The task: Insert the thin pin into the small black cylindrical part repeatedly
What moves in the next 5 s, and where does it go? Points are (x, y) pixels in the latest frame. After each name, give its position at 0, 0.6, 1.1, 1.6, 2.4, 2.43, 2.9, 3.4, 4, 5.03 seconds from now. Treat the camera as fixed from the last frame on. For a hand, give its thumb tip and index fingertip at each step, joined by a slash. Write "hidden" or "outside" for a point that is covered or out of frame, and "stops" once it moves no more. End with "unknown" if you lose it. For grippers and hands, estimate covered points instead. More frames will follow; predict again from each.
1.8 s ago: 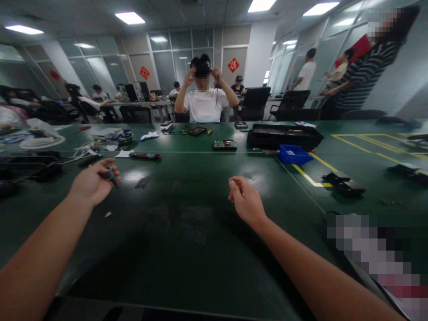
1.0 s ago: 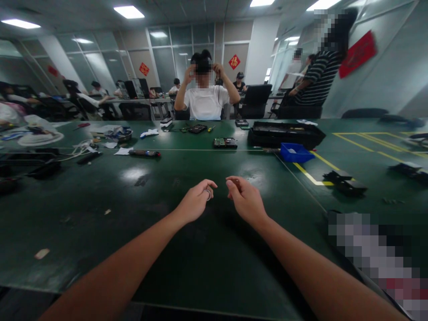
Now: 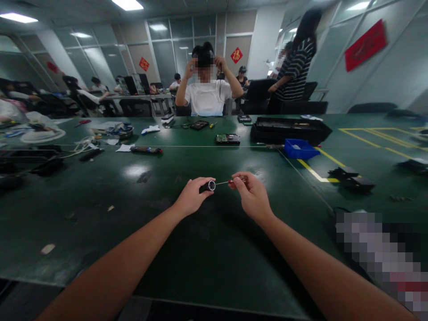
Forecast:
right hand: (235, 177)/(232, 177) (230, 177)/(236, 189) (230, 183)/(228, 179) (232, 183)/(227, 176) (235, 179)/(231, 178) (234, 179)/(231, 178) (241, 171)/(237, 178) (239, 172)/(236, 177) (234, 178)/(232, 180) (235, 177)/(232, 181)

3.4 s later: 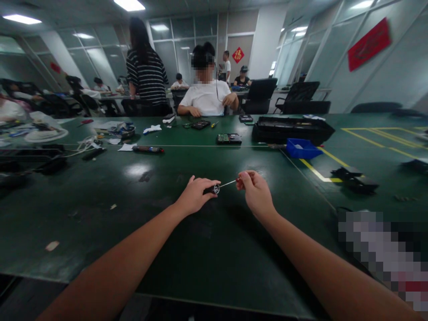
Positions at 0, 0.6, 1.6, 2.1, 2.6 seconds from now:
thin metal pin tool with red handle: (233, 182) (232, 186) (231, 184) (233, 185) (241, 178)
left hand: (215, 194)/(221, 183) (216, 197)/(221, 185) (217, 198)/(221, 186) (216, 193)/(218, 182) (224, 192)/(223, 187)

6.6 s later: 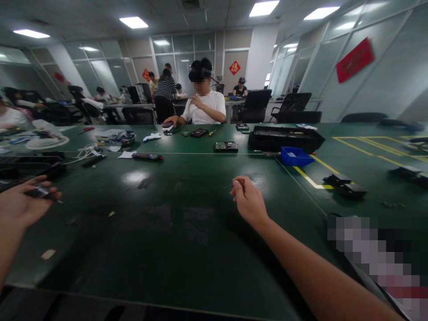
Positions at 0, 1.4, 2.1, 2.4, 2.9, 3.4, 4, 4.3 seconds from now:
thin metal pin tool with red handle: (235, 184) (227, 195) (225, 187) (225, 190) (224, 192) (224, 193) (230, 188) (230, 189)
right hand: (235, 182)/(232, 183) (227, 186)/(230, 193) (231, 185)/(228, 184) (229, 184)/(234, 195) (226, 191)/(225, 191) (229, 187)/(225, 190) (241, 177)/(236, 184) (242, 178)/(238, 182)

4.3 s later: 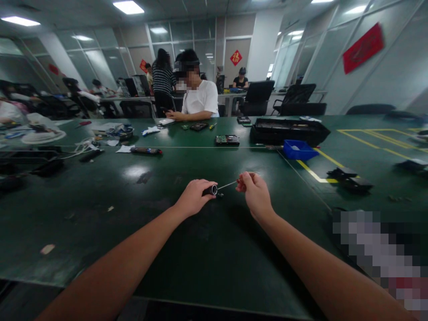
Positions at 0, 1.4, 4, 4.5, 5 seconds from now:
thin metal pin tool with red handle: (231, 184) (235, 178) (238, 178) stops
left hand: (215, 196)/(219, 185) (218, 182)/(219, 184) unknown

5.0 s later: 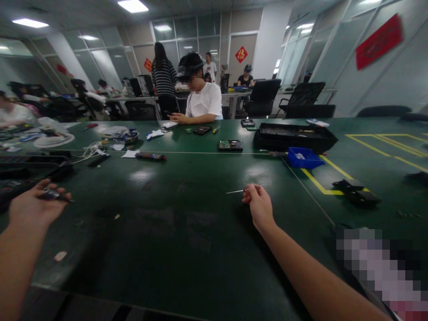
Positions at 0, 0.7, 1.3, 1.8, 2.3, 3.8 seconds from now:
small black cylindrical part with silver rim: (53, 194) (134, 181) (208, 200) stops
thin metal pin tool with red handle: (240, 191) (238, 192) (231, 206) (227, 195) (227, 196) (225, 200)
left hand: (47, 189)/(49, 184) (134, 177)/(135, 167) (210, 204)/(215, 195) stops
right hand: (248, 184)/(246, 187) (248, 184)/(245, 188) (236, 189)/(234, 196) (236, 190)/(233, 190) (235, 190)/(232, 194) (229, 199)/(225, 195)

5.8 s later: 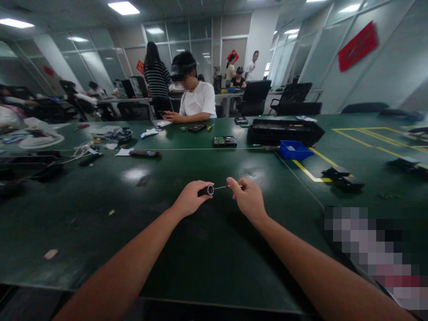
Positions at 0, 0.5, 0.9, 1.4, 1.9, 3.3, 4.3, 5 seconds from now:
right hand: (229, 178)/(232, 190) (232, 180)/(229, 177) (231, 179)/(230, 179) (240, 174)/(238, 180) (236, 176)/(232, 179) (234, 176)/(231, 179) (236, 175)/(233, 178) (230, 181)/(228, 183)

